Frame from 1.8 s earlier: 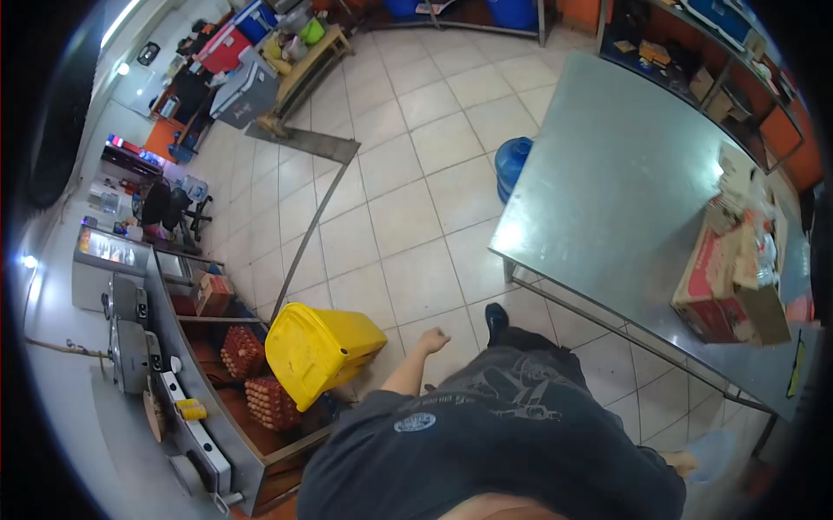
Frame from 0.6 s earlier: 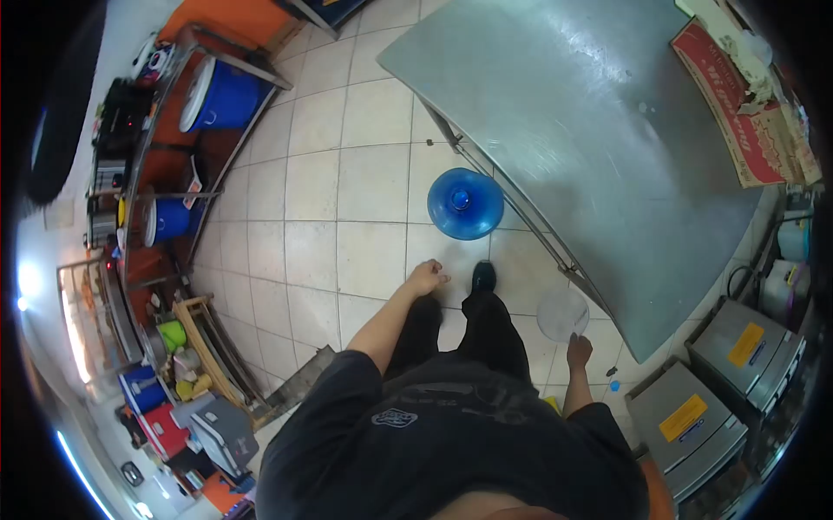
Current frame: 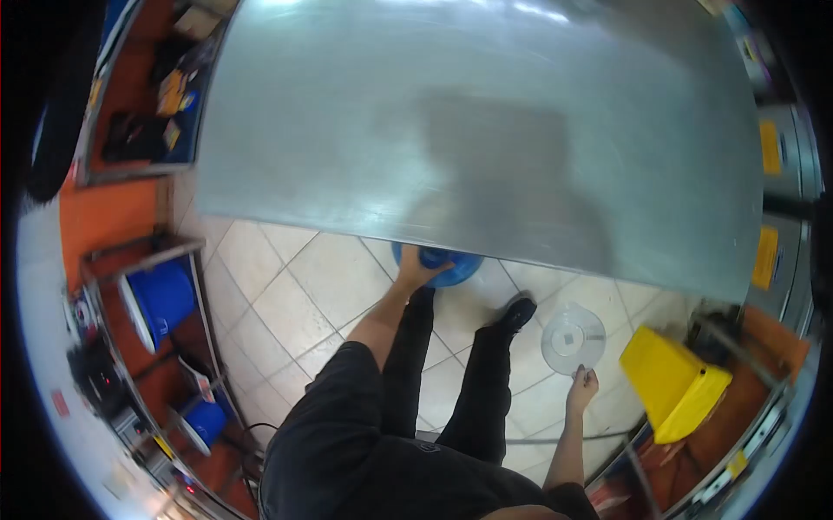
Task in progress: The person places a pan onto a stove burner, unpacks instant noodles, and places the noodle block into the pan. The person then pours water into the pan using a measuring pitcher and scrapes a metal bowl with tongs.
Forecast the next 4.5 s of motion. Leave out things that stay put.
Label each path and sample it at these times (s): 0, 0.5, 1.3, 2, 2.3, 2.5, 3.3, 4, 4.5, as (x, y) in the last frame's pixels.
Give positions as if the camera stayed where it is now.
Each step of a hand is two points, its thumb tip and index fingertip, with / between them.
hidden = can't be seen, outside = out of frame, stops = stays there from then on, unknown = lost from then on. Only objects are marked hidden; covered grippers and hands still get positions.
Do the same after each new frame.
clear plastic measuring pitcher: (573, 341) (529, 338) (545, 315) (571, 321) (572, 320) (570, 319) (574, 314) (573, 318) (557, 319)
large blue water jug: (439, 261) (443, 249) (487, 260) (528, 284) (533, 285) (536, 286) (547, 296) stops
left hand: (450, 266)/(431, 230) (448, 264)/(443, 239) (501, 311)/(518, 301) (567, 327)/(575, 318) (569, 327)/(578, 317) (569, 325)/(578, 316) (566, 325)/(575, 315) (568, 326)/(576, 316) (545, 331)/(558, 320)
right hand: (581, 369)/(578, 369) (540, 362)/(538, 371) (552, 338)/(549, 346) (567, 339)/(564, 340) (566, 337)/(563, 339) (564, 335)/(561, 335) (560, 329)/(560, 332) (565, 337)/(561, 338) (550, 343)/(546, 340)

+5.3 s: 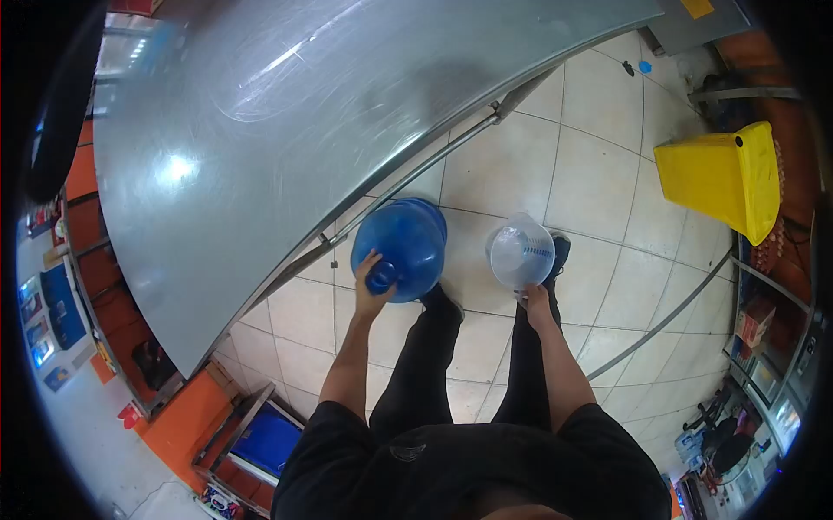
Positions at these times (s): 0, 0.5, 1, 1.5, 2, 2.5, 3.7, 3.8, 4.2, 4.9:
clear plastic measuring pitcher: (521, 252) (676, 279) hidden hidden hidden hidden hidden hidden hidden hidden
left hand: (392, 284)/(381, 258) (445, 322)/(421, 318) (685, 143)/(661, 129) outside outside unknown
right hand: (527, 282)/(520, 282) (625, 295)/(616, 296) (754, 104)/(748, 116) unknown

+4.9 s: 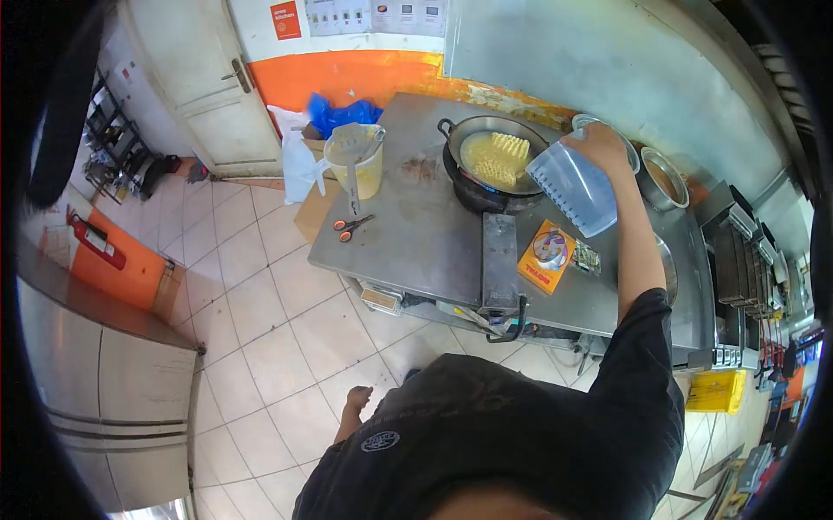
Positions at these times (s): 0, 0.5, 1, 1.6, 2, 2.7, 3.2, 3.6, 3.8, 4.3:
clear plastic measuring pitcher: (574, 186) (568, 182) (564, 142) (653, 328) outside outside stops
left hand: (374, 389)/(371, 390) (357, 389)/(357, 388) (362, 387)/(360, 387) (452, 339)/(447, 335) (517, 417)/(512, 412) (524, 436)/(515, 427) (509, 404)/(497, 399) (581, 351)/(575, 353) (594, 320)/(589, 320) (634, 285)/(625, 279)
right hand: (565, 141)/(588, 132) (550, 141)/(572, 128) (504, 148)/(505, 146) (677, 330)/(676, 337) outside outside (563, 460)/(565, 467) (613, 352)/(613, 352) (639, 336)/(644, 333) (682, 308)/(682, 298)

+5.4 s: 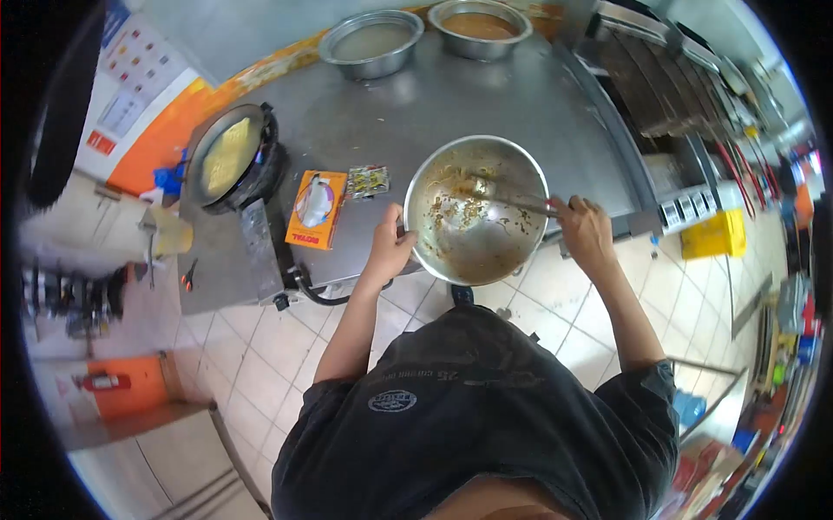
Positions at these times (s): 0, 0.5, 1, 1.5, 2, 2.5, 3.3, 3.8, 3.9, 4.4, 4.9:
steel mixing bowl with food scraps: (476, 211) (571, 322) (658, 431) (687, 470) (727, 449) hidden hidden hidden hidden hidden hidden
red-handled metal tongs: (518, 201) (623, 334) (659, 463) (689, 489) (719, 469) hidden hidden (718, 507) hidden hidden (720, 511)
left hand: (414, 233)/(408, 219) (512, 316)/(512, 303) (650, 411)/(660, 404) (698, 447)/(705, 442) (741, 422)/(746, 418) unknown
right hand: (565, 213)/(557, 202) (635, 394)/(642, 380) (644, 500)/(648, 498) (673, 519)/(679, 515) (709, 496)/(713, 492) unknown

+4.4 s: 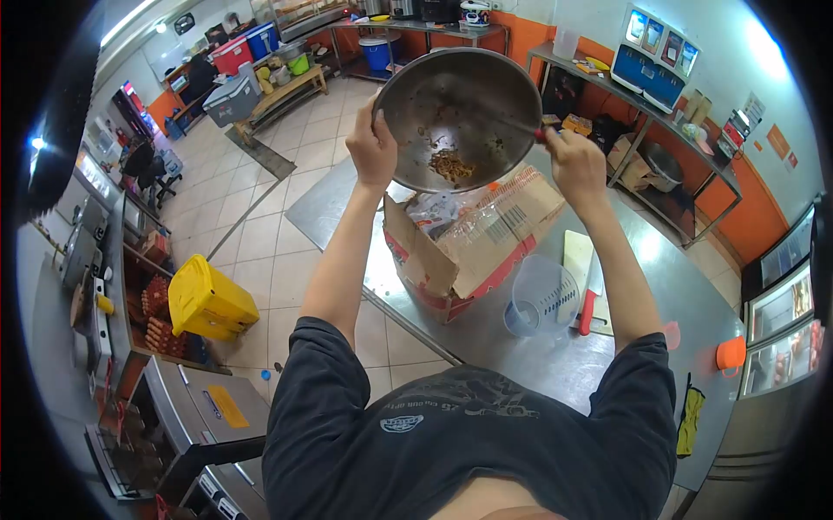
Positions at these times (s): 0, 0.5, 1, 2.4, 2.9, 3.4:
steel mixing bowl with food scraps: (457, 120) (466, 120) (472, 122) (467, 135) (458, 135) (473, 141)
red-handled metal tongs: (510, 123) (510, 152) (461, 192) (532, 191) (517, 188) (513, 188)
left hand: (380, 113)/(379, 98) (386, 110)/(385, 96) (393, 123)/(388, 108) (390, 143)/(393, 126) (381, 144)/(381, 127) (398, 141)/(390, 128)
right hand: (558, 148)/(552, 138) (554, 172)/(544, 161) (494, 236)/(496, 224) (556, 224)/(557, 209) (546, 227)/(546, 214) (546, 225)/(545, 212)

